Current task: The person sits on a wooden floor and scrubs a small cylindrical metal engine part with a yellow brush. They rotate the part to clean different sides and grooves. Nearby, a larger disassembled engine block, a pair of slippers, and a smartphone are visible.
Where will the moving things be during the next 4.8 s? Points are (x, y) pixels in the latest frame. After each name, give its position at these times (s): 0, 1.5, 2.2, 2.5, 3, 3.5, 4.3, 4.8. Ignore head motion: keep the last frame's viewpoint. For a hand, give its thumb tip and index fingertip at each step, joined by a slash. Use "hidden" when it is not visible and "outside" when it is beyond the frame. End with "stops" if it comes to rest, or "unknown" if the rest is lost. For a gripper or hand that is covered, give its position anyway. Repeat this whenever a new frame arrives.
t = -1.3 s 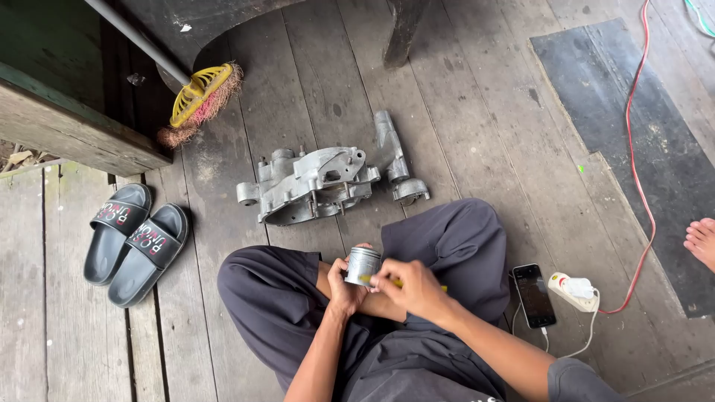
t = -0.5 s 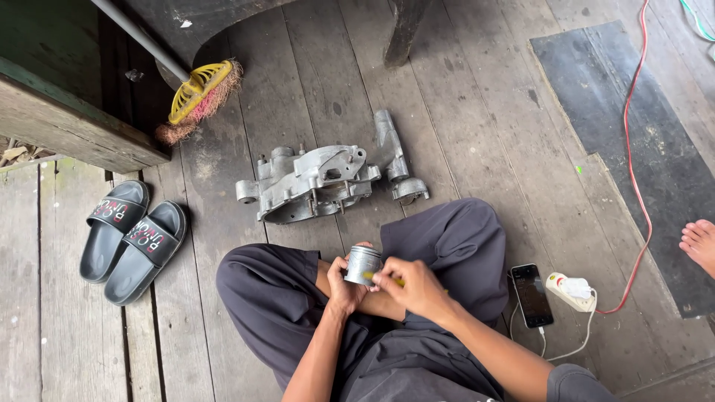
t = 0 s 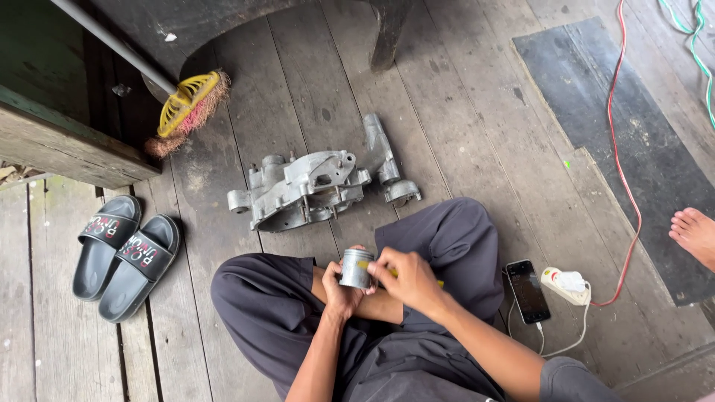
right hand: (371, 270)/(378, 274) (375, 265)/(380, 267) (369, 286)/(373, 289) (374, 279)/(379, 279) (373, 281)/(378, 283) (368, 284)/(372, 285) (373, 279)/(377, 278) (376, 270)/(380, 271)

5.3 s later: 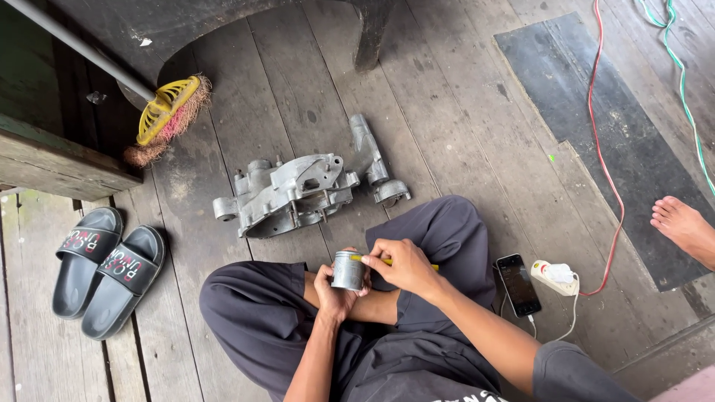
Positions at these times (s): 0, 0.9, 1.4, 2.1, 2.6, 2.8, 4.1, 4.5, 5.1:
small yellow brush: (393, 262) (390, 281) (395, 270) (571, 299) (386, 283) (392, 273) (389, 290) (395, 271) (389, 292)
right hand: (370, 261)/(373, 263) (363, 283)/(366, 284) (377, 267)/(373, 265) (597, 375)/(593, 270) (363, 284)/(363, 277) (366, 276)/(367, 274) (365, 293)/(364, 286) (373, 269)/(374, 265) (366, 296)/(364, 291)

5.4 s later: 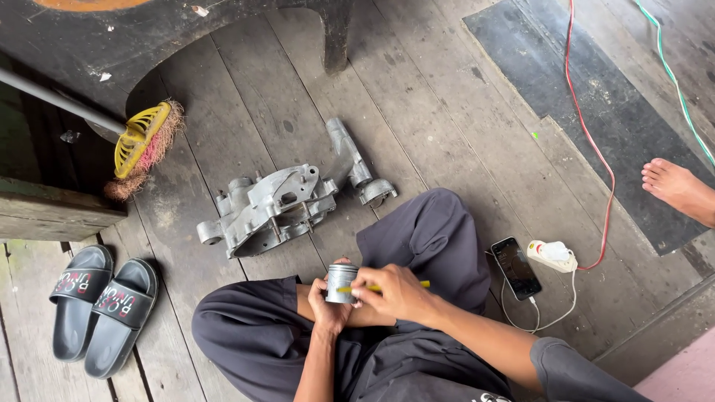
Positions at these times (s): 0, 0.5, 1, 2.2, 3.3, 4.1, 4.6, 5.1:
small yellow brush: (383, 287) (381, 289) (378, 289) (377, 301) (385, 279) (389, 285) (388, 279) (386, 275)
right hand: (358, 292)/(358, 289) (358, 296)/(357, 291) (352, 296)/(352, 292) (352, 310)/(351, 305) (362, 276)/(361, 277) (362, 283)/(361, 281) (363, 279)/(363, 277) (363, 274)/(364, 271)

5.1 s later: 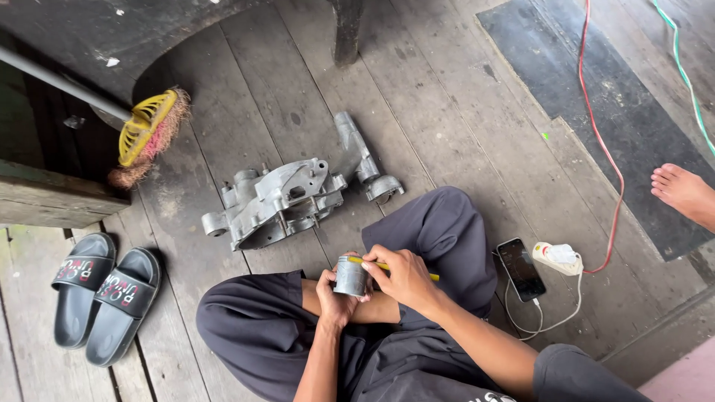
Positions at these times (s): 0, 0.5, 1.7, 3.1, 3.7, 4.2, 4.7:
small yellow brush: (392, 268) (395, 273) (389, 289) (392, 287) (391, 274) stops
right hand: (369, 267)/(370, 264) (369, 271)/(371, 269) (364, 294)/(363, 287) (366, 290)/(365, 285) (367, 274)/(369, 269) stops

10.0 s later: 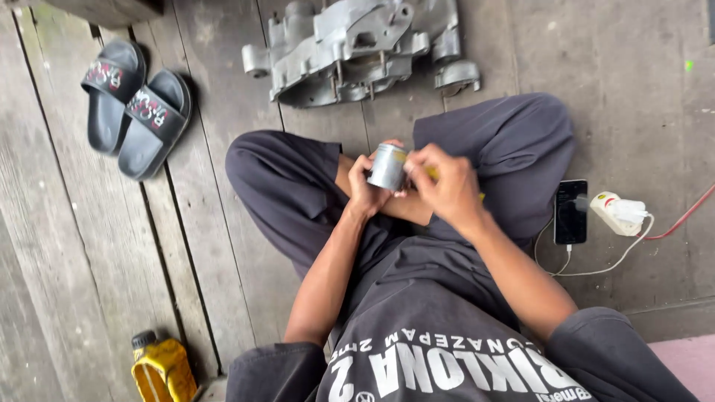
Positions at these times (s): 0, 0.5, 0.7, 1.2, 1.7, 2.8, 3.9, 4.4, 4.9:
small yellow brush: (440, 178) (448, 180) (451, 184) (456, 182) (453, 190) (465, 181) (457, 188) (459, 183) (453, 171)
left hand: (371, 167)/(402, 140) (375, 165)/(403, 139) (381, 165)/(408, 139) (384, 168)/(409, 143) (385, 166)/(411, 147) (386, 166)/(412, 147) (383, 162)/(409, 143) (383, 159)/(407, 139) (373, 152)/(397, 138)
right hand: (411, 169)/(411, 164) (419, 176)/(419, 172) (421, 180)/(420, 177) (424, 182)/(425, 177) (426, 190)/(427, 187) (435, 174)/(438, 174) (430, 180)/(430, 183) (429, 174)/(430, 178) (424, 164)/(424, 161)

